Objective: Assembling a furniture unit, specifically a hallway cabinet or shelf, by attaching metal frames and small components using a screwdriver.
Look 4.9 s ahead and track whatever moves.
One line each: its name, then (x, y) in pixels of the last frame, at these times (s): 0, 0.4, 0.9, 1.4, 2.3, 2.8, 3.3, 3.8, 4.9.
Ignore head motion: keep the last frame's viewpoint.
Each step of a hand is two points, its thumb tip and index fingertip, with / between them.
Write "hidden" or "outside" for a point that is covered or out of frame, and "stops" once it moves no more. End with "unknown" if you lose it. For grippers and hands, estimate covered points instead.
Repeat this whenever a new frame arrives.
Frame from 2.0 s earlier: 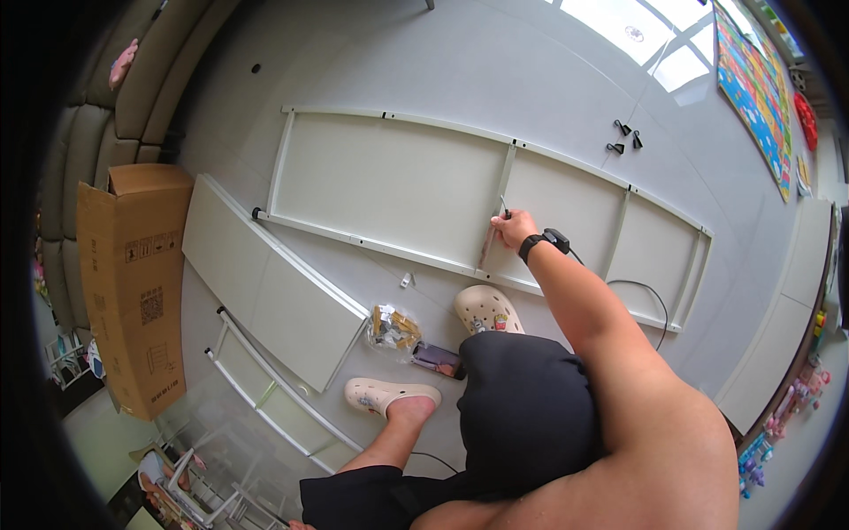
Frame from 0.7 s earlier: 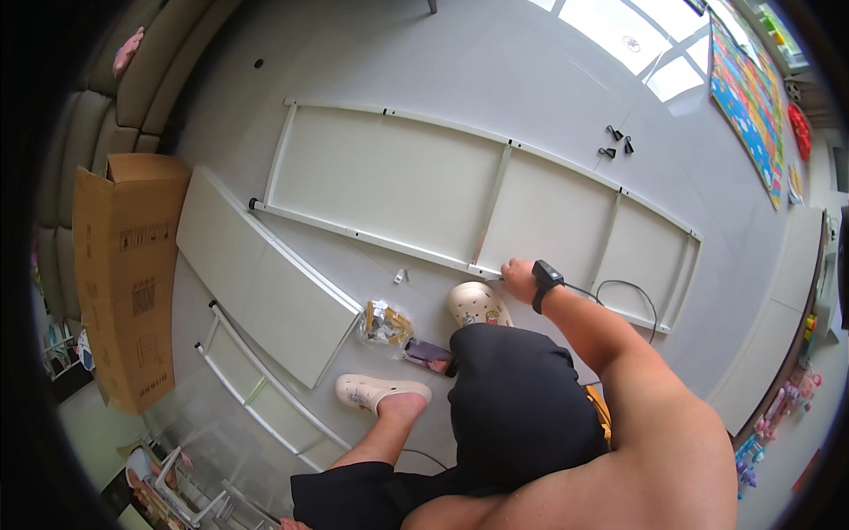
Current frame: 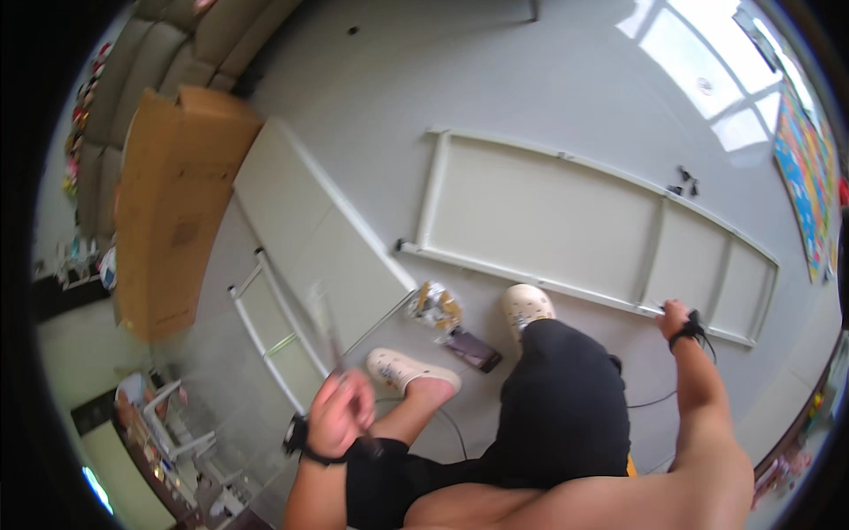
black-handled screwdriver: (661, 310) (553, 259) (548, 255) (555, 256) (571, 241) (578, 234) (581, 231) (581, 232) (573, 226)
white metal crossbar: (333, 347) (503, 268) (529, 261) (541, 248) (510, 278) (566, 218) (567, 219) (568, 222) (563, 214)
left hand: (369, 361)/(380, 361) (511, 281)/(517, 280) (521, 292)/(528, 297) (526, 287)/(533, 294) (465, 278)/(452, 250) (297, 454)/(275, 439) (305, 474)/(293, 464) stops
right hand: (664, 310)/(670, 307) (521, 270)/(525, 261) (530, 257)/(539, 266) (535, 256)/(540, 263) (561, 265)/(559, 263) (561, 235)/(566, 237) (562, 230)/(567, 232) (564, 230)/(567, 234) (556, 225)/(560, 228)

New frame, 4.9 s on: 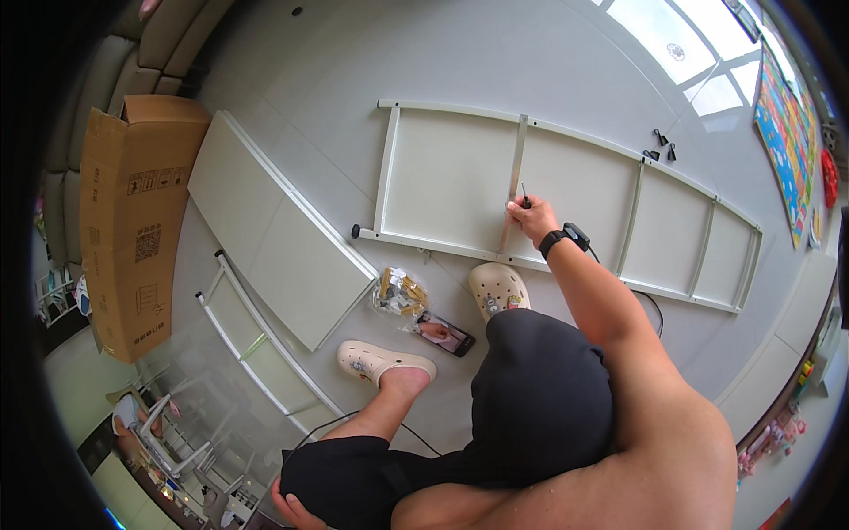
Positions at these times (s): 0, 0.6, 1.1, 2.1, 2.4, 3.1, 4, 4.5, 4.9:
black-handled screwdriver: (525, 200) (520, 201) (521, 199) (519, 198) (516, 199) (523, 190) (523, 189) (562, 263) (539, 236)
long white metal-framed side panel: (617, 216) (617, 216) (617, 216) (617, 216) (617, 216) (617, 216) (617, 216) (617, 211) (598, 191)
white metal crossbar: (513, 188) (516, 187) (515, 189) (515, 188) (513, 188) (516, 187) (513, 186) (418, 105) (418, 105)
right hand: (506, 200)/(512, 203) (506, 208)/(514, 213) (507, 206)/(515, 210) (510, 202)/(516, 207) (508, 203)/(514, 208) (510, 192)/(513, 195) (509, 193)/(513, 200) (567, 279)/(571, 265) (543, 231)/(540, 229)

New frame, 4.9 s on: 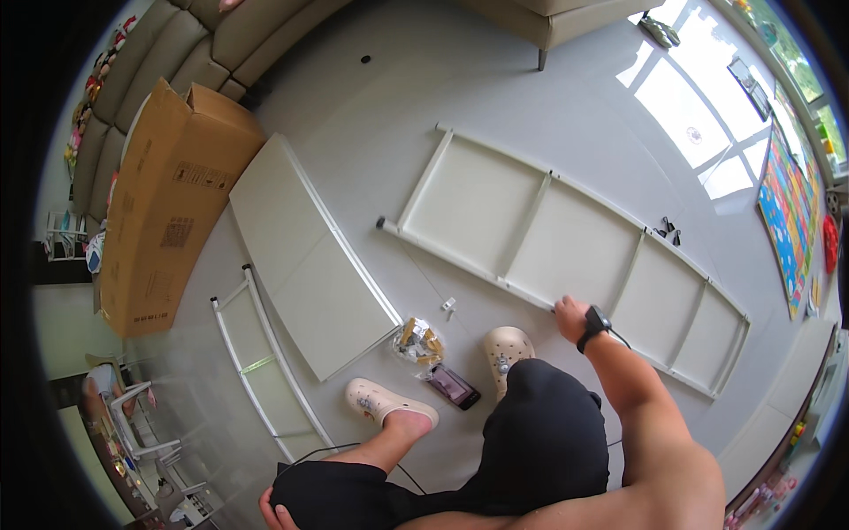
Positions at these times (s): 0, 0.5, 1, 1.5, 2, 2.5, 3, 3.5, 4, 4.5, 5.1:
black-handled screwdriver: (554, 309) (481, 259) (479, 264) (534, 261) (567, 252) (624, 326) (681, 347) (590, 284) (683, 346) (580, 305) (502, 275)
long white metal-framed side panel: (612, 272) (563, 237) (561, 236) (543, 240) stops
left hand: (278, 504)/(271, 492) (279, 504)/(276, 492) (281, 506)/(276, 492) (281, 442)/(280, 437) (304, 371)/(298, 359) (319, 336)/(311, 321) (297, 331)/(294, 321) (236, 323)/(239, 318) (235, 311)/(237, 307) (263, 296)/(266, 292) (248, 301)/(250, 297)
right hand: (558, 304)/(556, 303) (492, 261)/(490, 256) (490, 265)/(488, 259) (530, 264)/(536, 265) (561, 259)/(564, 269) (613, 317)/(614, 324) (699, 315)/(686, 313) (591, 223)/(581, 232) (699, 310)/(689, 311) (513, 317)/(533, 299) (514, 270)/(518, 270)

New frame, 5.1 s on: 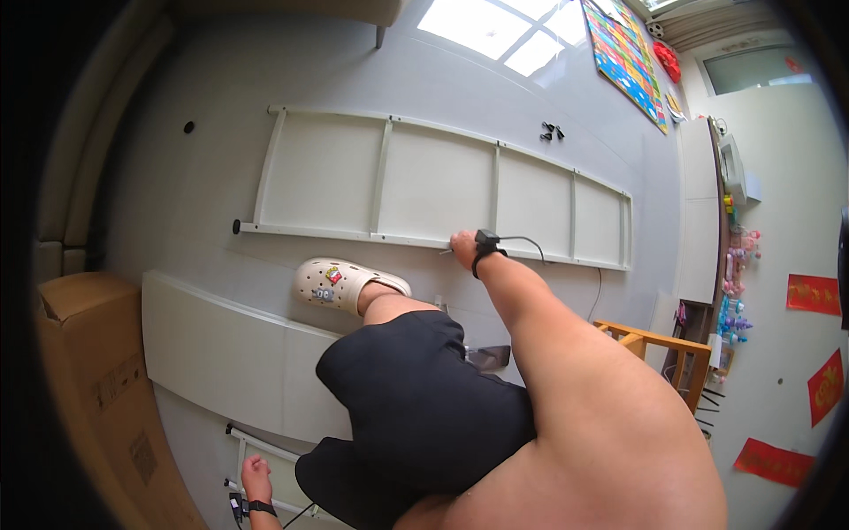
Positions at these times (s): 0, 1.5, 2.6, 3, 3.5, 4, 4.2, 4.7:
black-handled screwdriver: (448, 249) (248, 140) (223, 121) (254, 95) (322, 66) (310, 98) (285, 109) (274, 115)
round black plastic foot: (188, 127) (188, 127) (170, 134) (199, 115) (284, 74) (269, 107) (239, 124) (237, 133)
left hand: (264, 458)/(259, 452) (297, 481)/(294, 482) (283, 447)/(284, 449) (273, 437)/(273, 437) (281, 434)/(279, 434) (285, 435)/(283, 435) (285, 433)/(283, 433) (292, 434)/(291, 433)
right hand: (457, 238)/(457, 236) (237, 138)/(237, 135) (210, 127)/(205, 125) (245, 105)/(239, 102) (313, 76)/(311, 75) (301, 112)/(301, 111) (276, 120)/(274, 119) (273, 121)/(273, 123)

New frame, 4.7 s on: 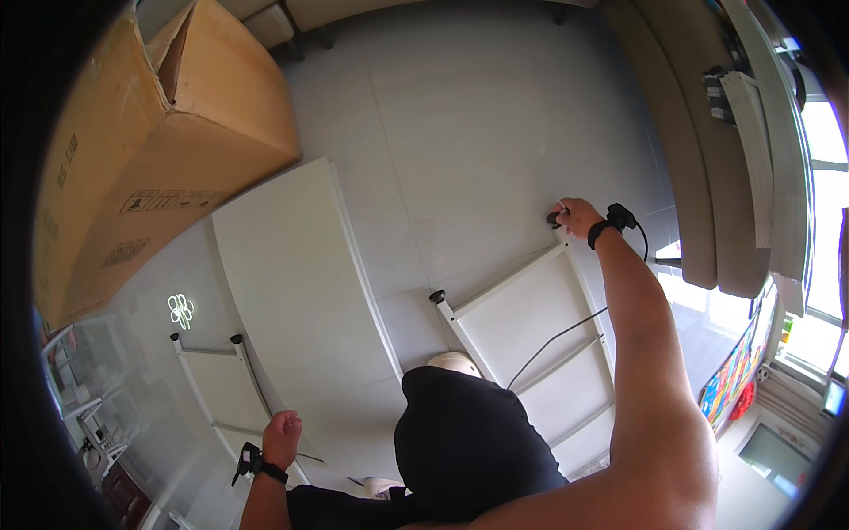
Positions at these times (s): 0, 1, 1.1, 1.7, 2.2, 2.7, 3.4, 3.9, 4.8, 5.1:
black-handled screwdriver: (565, 209) (570, 208) (572, 208) (608, 224) (597, 288) (559, 306) (537, 309) (531, 292) (529, 310) (491, 300)
long white metal-framed side panel: (561, 372) (561, 372) (561, 372) (578, 402) (551, 459) (528, 478) (520, 479) (519, 476) (537, 479) (535, 473)
round black plastic foot: (553, 219) (558, 216) (558, 216) (583, 236) (551, 315) (503, 351) (487, 367) (497, 355) (497, 359) (473, 353)
left hand: (298, 418)/(295, 412) (321, 409)/(317, 401) (320, 408)/(316, 401) (326, 402)/(323, 396) (471, 396)/(466, 363) (525, 418)/(539, 392) (525, 418)/(559, 402) (528, 414)/(561, 398) (513, 416)/(558, 403) (519, 415)/(556, 403)
right hand: (559, 214)/(556, 211) (560, 212)/(560, 208) (563, 211)/(562, 209) (592, 222)/(586, 221) (573, 285)/(567, 275) (527, 314)/(524, 300) (511, 326)/(521, 316) (496, 308)/(525, 303) (501, 327)/(531, 320) (491, 327)/(525, 315)

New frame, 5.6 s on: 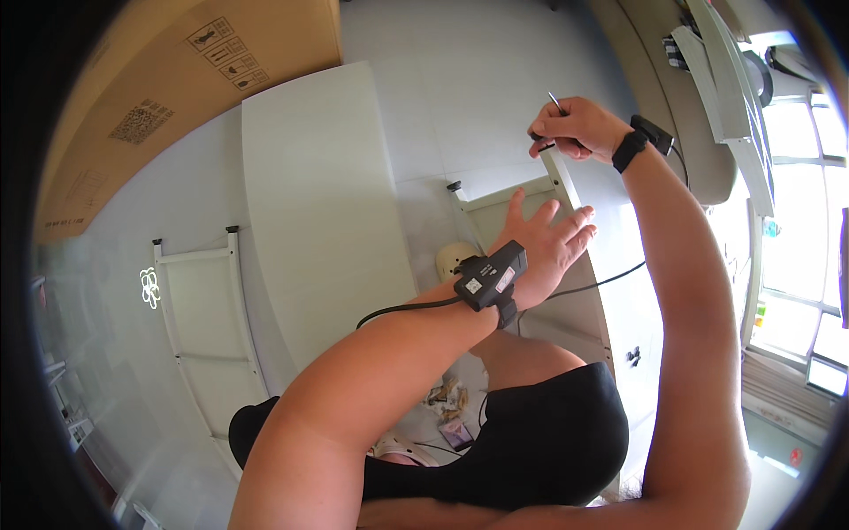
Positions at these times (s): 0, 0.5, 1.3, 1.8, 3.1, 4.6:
black-handled screwdriver: (562, 113) (569, 123) (556, 118) (569, 133) stops
long white metal-framed side panel: (570, 325) (570, 328) (559, 319) (553, 320) (563, 328) (562, 321)
left hand: (568, 247)/(591, 227) (572, 245)/(592, 226) (587, 243)/(599, 229) (586, 235)/(585, 211) (571, 246)/(589, 227) (581, 243)/(590, 229)
right hand: (538, 126)/(555, 137) (544, 126)/(543, 140) (554, 131)/(562, 141) (547, 122)/(562, 131) stops

